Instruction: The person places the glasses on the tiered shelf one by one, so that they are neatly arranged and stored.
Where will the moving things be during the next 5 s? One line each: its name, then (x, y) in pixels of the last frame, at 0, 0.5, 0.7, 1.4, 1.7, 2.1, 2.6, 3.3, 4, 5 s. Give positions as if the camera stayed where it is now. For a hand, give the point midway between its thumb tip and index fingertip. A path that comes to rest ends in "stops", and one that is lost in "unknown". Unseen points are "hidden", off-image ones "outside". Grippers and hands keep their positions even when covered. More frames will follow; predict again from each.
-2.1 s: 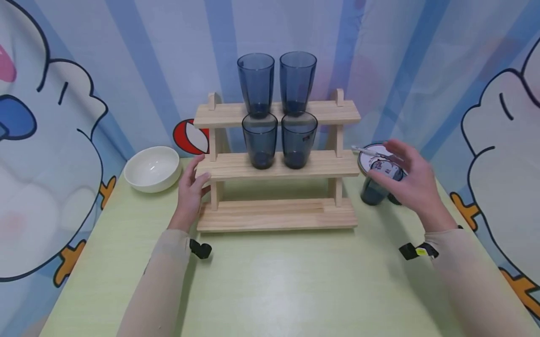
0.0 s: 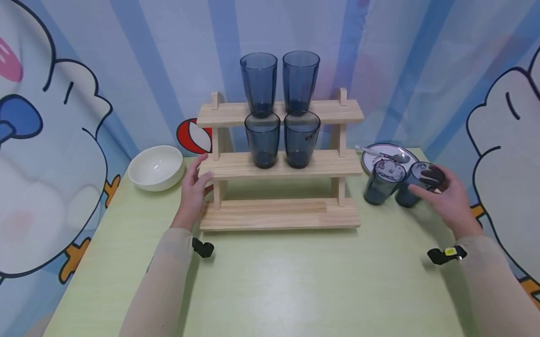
short dark blue-grey glass: (419, 184) (431, 186) (438, 184) (400, 176) (376, 176) (355, 178) (330, 184) (303, 193) (273, 194) (265, 194)
right hand: (408, 173) (420, 176) (426, 171) (390, 166) (367, 167) (346, 168) (323, 173) (298, 182) (269, 187) (262, 186)

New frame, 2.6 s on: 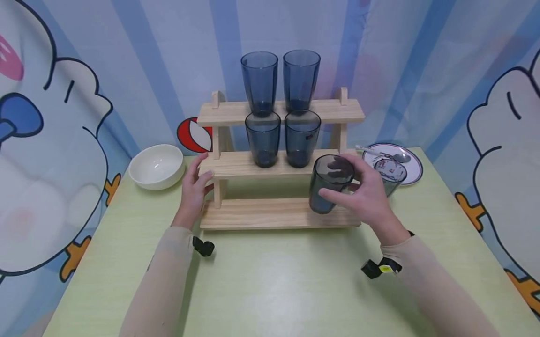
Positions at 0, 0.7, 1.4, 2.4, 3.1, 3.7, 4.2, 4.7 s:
short dark blue-grey glass: (330, 183) (303, 192) (273, 194) (265, 194) stops
right hand: (324, 173) (298, 182) (269, 186) (262, 185) (291, 183) (351, 178) (385, 170) (381, 170)

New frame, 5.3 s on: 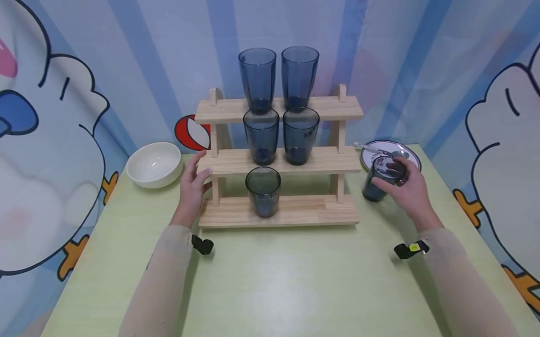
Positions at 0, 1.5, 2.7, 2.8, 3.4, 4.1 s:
short dark blue-grey glass: (384, 178) (384, 178) (318, 188) (312, 189) (302, 190) (304, 190)
right hand: (376, 167) (375, 166) (310, 178) (306, 179) (297, 180) (299, 181)

